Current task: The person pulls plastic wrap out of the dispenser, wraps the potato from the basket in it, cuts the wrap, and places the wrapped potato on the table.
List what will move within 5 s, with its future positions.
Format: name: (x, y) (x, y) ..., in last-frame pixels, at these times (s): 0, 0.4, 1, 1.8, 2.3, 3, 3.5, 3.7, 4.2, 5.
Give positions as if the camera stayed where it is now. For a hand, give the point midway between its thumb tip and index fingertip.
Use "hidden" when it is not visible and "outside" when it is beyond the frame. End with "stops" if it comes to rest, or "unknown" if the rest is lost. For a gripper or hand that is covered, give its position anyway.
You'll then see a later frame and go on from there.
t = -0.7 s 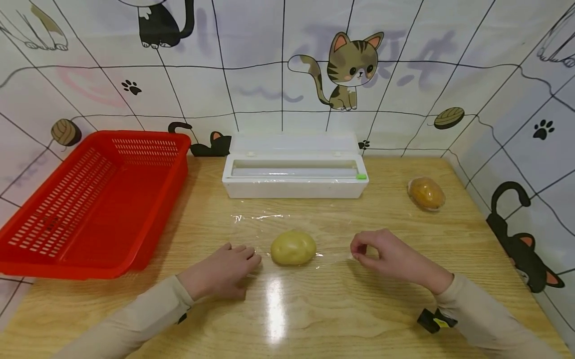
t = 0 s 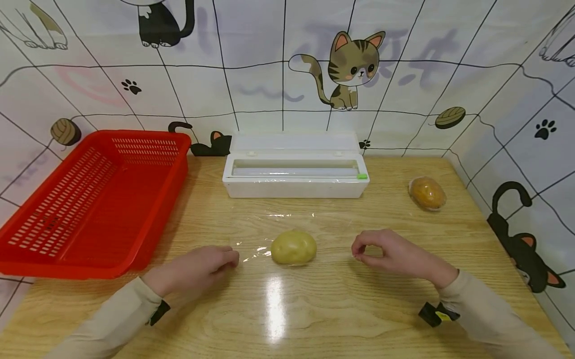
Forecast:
left hand: (234, 272) (232, 261) (236, 252) (239, 246) stops
right hand: (360, 258) (360, 253) (358, 244) (356, 238) (351, 243) (342, 252) (344, 254) (346, 254) (348, 256) (358, 262)

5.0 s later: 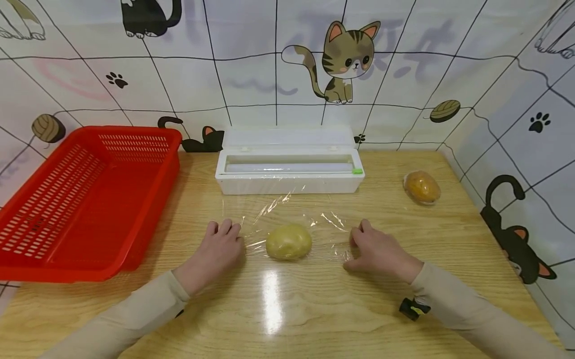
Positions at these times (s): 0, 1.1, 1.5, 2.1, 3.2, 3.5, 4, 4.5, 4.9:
yellow potato: (288, 242) (289, 244) (290, 245) (291, 242) (290, 230) (292, 226) (289, 221) (289, 215) (290, 210)
clear plastic wrap sheet: (291, 219) (286, 219) (284, 219) (283, 217) (287, 211) (290, 208) (289, 204) (288, 201) (289, 199)
left hand: (235, 249) (222, 260) (214, 249) (277, 247) (285, 233) (287, 233) (285, 228) (282, 213) (286, 205)
right hand: (353, 258) (290, 235) (290, 234) (290, 230) (302, 234) (306, 227) (302, 228) (298, 213) (300, 208)

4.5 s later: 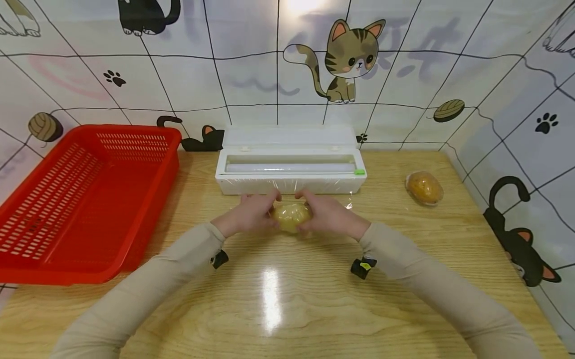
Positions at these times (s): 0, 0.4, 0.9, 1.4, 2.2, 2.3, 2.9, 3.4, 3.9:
yellow potato: (290, 216) (291, 211) (292, 207) (290, 207) (300, 204) (303, 203) (302, 205) (296, 202) (296, 202)
clear plastic wrap sheet: (290, 204) (291, 202) (292, 199) (291, 199) (305, 202) (306, 202) (305, 202) (269, 202) (269, 202)
left hand: (283, 214) (287, 206) (286, 201) (289, 200) (292, 198) (293, 197) (292, 197) (295, 198) (326, 185)
right hand: (300, 214) (301, 209) (303, 205) (298, 201) (346, 178) (352, 176) (354, 178) stops

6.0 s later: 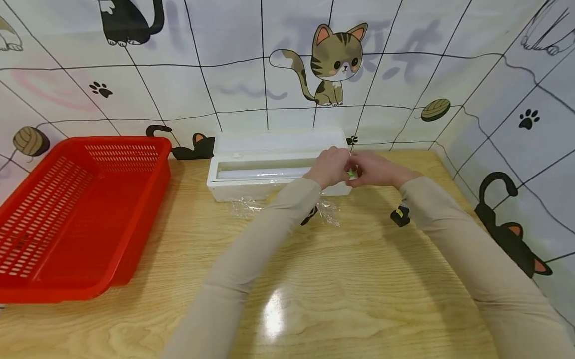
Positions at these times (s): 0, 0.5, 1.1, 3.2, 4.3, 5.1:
green slide cutter: (351, 173) (351, 172) (326, 174) hidden (215, 180) hidden
left hand: (350, 174) (349, 175) (327, 176) unknown
right hand: (350, 178) (351, 178) (351, 180) (352, 183) (352, 183) (330, 179)

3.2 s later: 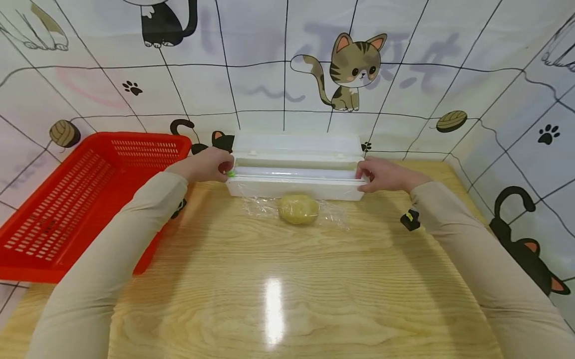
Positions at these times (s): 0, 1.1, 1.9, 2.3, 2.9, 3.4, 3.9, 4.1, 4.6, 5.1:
right hand: (363, 186) (363, 187) (342, 181) (325, 186) (327, 186) (326, 196) (322, 203) (320, 201) stops

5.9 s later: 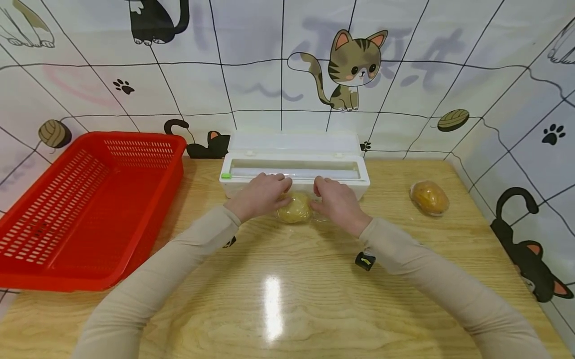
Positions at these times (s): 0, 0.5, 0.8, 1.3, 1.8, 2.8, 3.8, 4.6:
left hand: (292, 198) (289, 204) (289, 205) (280, 207) (278, 207) (276, 205) (291, 214) (293, 210)
right hand: (318, 200) (316, 202) (316, 203) (313, 207) (314, 215) (313, 205) (320, 225) (319, 218)

